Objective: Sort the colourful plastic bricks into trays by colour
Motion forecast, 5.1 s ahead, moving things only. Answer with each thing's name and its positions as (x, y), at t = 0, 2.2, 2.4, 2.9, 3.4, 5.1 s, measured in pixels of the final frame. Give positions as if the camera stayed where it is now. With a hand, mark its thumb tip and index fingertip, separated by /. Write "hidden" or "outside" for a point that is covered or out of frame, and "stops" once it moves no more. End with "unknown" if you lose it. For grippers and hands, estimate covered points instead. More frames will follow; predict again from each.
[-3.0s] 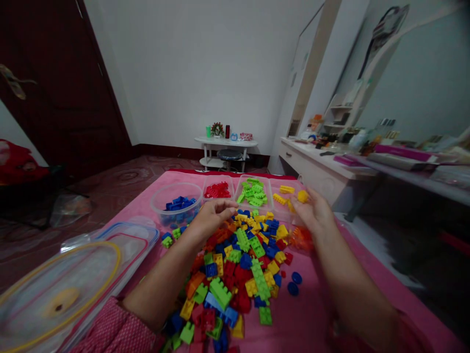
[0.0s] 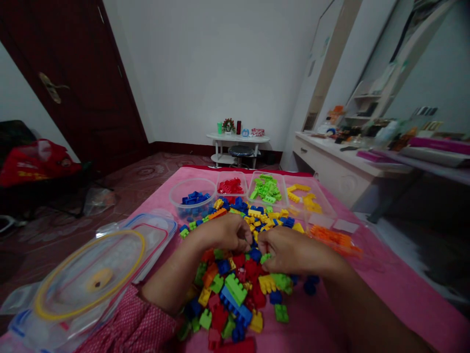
bunch of yellow bricks: hidden (265, 220) (263, 223) (254, 221) (254, 209) hidden
right hand: (267, 263)/(266, 255) (266, 226)/(261, 212) (263, 228)/(259, 215) (262, 226)/(260, 222) (260, 210)/(259, 204) (280, 205)/(275, 200)

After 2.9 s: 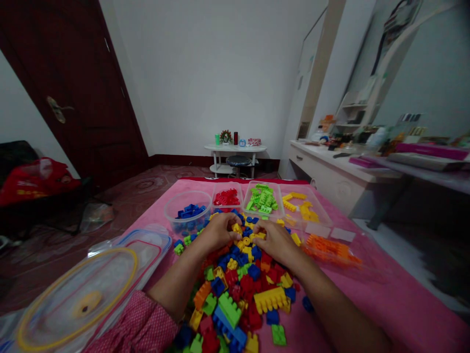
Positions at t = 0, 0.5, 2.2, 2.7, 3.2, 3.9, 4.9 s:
bunch of yellow bricks: (248, 233) (247, 221) hidden hidden hidden hidden hidden
long orange brick: (213, 230) (213, 230) (213, 230) (213, 230) (218, 226) (224, 221) hidden
left hand: (242, 237)/(241, 227) (245, 212)/(244, 210) unknown
right hand: (257, 238)/(255, 234) (253, 221)/(253, 216) (273, 216)/(268, 211) (264, 220)/(258, 216) (227, 253)/(223, 238) (246, 228)/(246, 218) (307, 223)/(309, 217)

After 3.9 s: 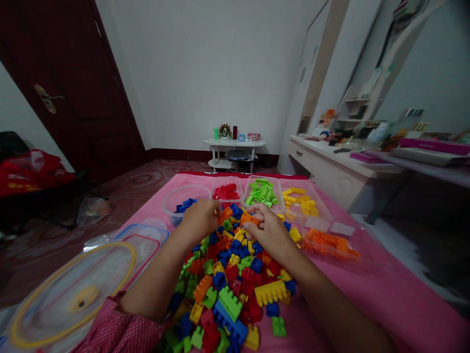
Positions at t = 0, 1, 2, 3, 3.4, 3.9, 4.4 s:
bunch of red bricks: hidden hidden hidden hidden (264, 239) (267, 224) (242, 234)
left hand: (214, 218)/(219, 218) (238, 231)/(242, 227) (246, 221)/(244, 222) (244, 232)/(248, 226) (224, 242)/(229, 236) (241, 217)/(243, 218) (244, 201)/(258, 224)
right hand: (247, 223)/(246, 212) (308, 217)/(311, 212) (245, 234)/(237, 211) unknown

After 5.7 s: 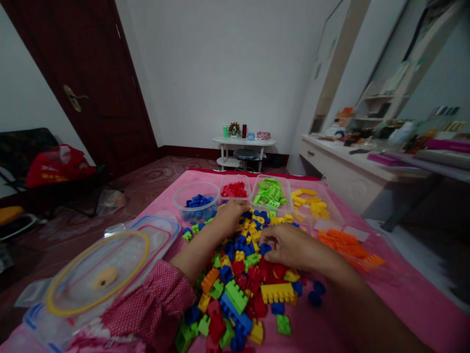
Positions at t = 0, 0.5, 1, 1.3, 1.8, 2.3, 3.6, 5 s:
pile of mixed colourful bricks: (241, 274) (241, 274) (241, 274) (241, 274) (241, 274) (239, 264) (241, 258) (249, 267)
bunch of blue bricks: (265, 249) (262, 239) (256, 222) (251, 227) (210, 188) hidden hidden hidden
left hand: (242, 220)/(251, 209) (243, 204)/(246, 207) (252, 205)/(263, 218) (256, 208)/(268, 223) (224, 191)/(223, 191) (213, 189)/(210, 185) (217, 191)/(215, 190) (244, 222)/(247, 218)
right hand: (268, 255)/(262, 246) (263, 247)/(260, 235) (258, 222)/(256, 214) (251, 225)/(250, 216) (247, 225)/(246, 215) outside/(175, 344) (203, 271)/(202, 272) (268, 229)/(263, 231)

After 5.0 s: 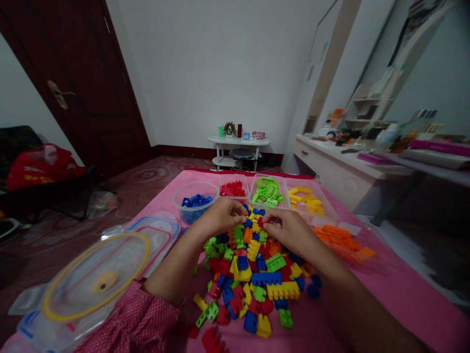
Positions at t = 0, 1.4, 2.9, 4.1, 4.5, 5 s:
small red bricks: (261, 223) (250, 224) (240, 187) hidden hidden hidden
bunch of orange bricks: (248, 235) (248, 235) (248, 235) (242, 208) (265, 209) (336, 237)
left hand: (245, 219)/(247, 216) (255, 199)/(266, 209) unknown
right hand: (269, 226)/(264, 228) (259, 217)/(256, 199) (277, 202)/(272, 201) (254, 222)/(250, 207) (262, 212)/(261, 214) (331, 218)/(336, 216)

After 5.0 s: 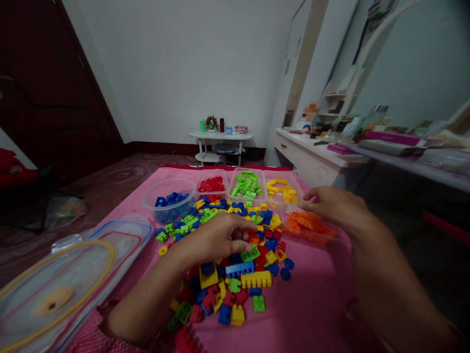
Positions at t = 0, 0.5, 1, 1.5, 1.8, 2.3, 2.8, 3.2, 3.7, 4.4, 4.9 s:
pile of mixed colourful bricks: (224, 260) (224, 260) (224, 260) (224, 260) (224, 260) (224, 260) (224, 260) (224, 260) (224, 260) (218, 247) (225, 259)
short orange brick: (254, 239) (247, 236) (239, 221) (237, 245) (237, 245) (237, 245) (237, 245) (237, 245) (237, 245) hidden hidden
bunch of yellow bricks: hidden hidden hidden hidden (230, 220) (239, 215) (262, 204) (255, 212) (246, 227) (271, 189) hidden
left hand: (250, 247)/(257, 232) (224, 238)/(231, 234) (222, 256)/(214, 247) (207, 234)/(217, 231) (222, 222)/(227, 211) (231, 207)/(232, 199) (230, 206)/(231, 203) (238, 212)/(239, 208) (245, 224)/(245, 214) (266, 302)/(284, 272) (237, 242)/(246, 241)
right hand: (301, 205)/(304, 203) (256, 237)/(252, 236) (245, 229)/(247, 225) (239, 235)/(235, 228) (224, 229)/(220, 212) (235, 221)/(228, 212) (255, 211)/(251, 200) (250, 221)/(244, 209) (243, 232)/(235, 215) (265, 194)/(263, 183) (255, 200)/(250, 195)

